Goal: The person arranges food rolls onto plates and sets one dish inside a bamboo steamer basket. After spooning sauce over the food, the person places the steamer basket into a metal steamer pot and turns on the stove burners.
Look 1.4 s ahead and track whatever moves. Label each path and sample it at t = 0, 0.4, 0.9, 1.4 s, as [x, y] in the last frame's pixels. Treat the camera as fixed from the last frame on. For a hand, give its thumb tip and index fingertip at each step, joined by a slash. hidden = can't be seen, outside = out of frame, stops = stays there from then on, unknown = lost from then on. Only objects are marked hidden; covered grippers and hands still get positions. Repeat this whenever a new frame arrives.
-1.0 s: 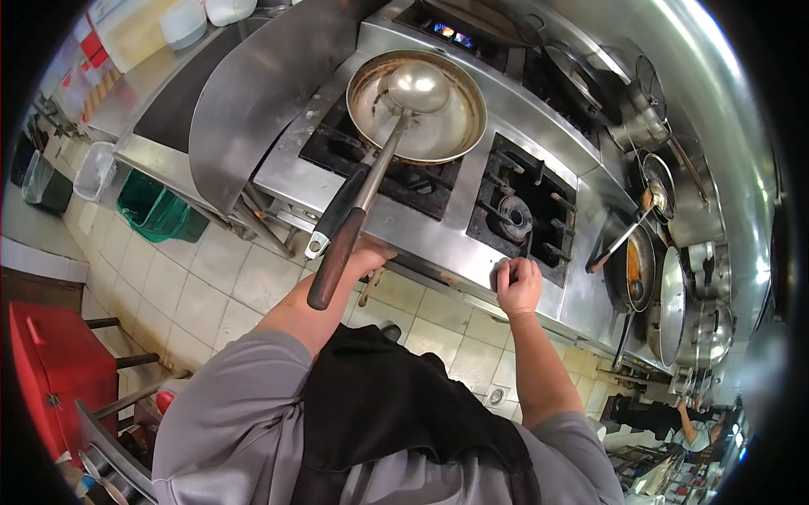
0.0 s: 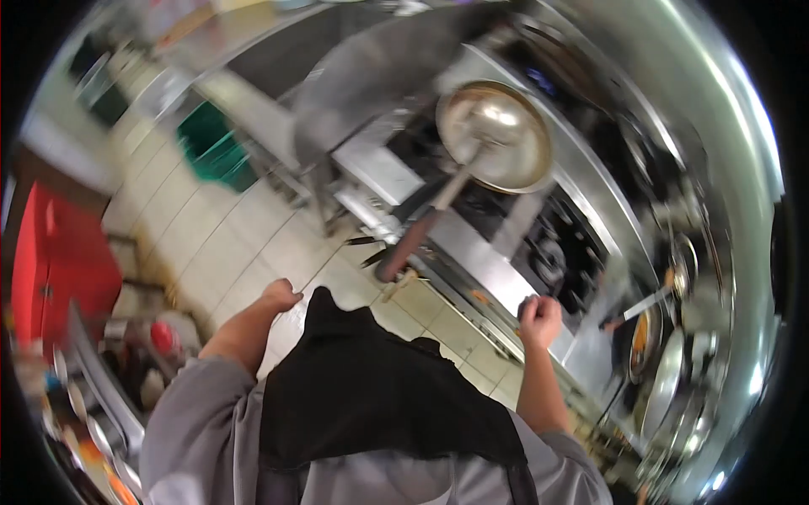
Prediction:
left hand: [302, 296]/[289, 292] [216, 324]/[211, 329] [69, 199]/[67, 200] [25, 243]/[19, 257]
right hand: [535, 299]/[539, 304] [614, 228]/[607, 243] [175, 94]/[180, 97] [134, 94]/[135, 93]

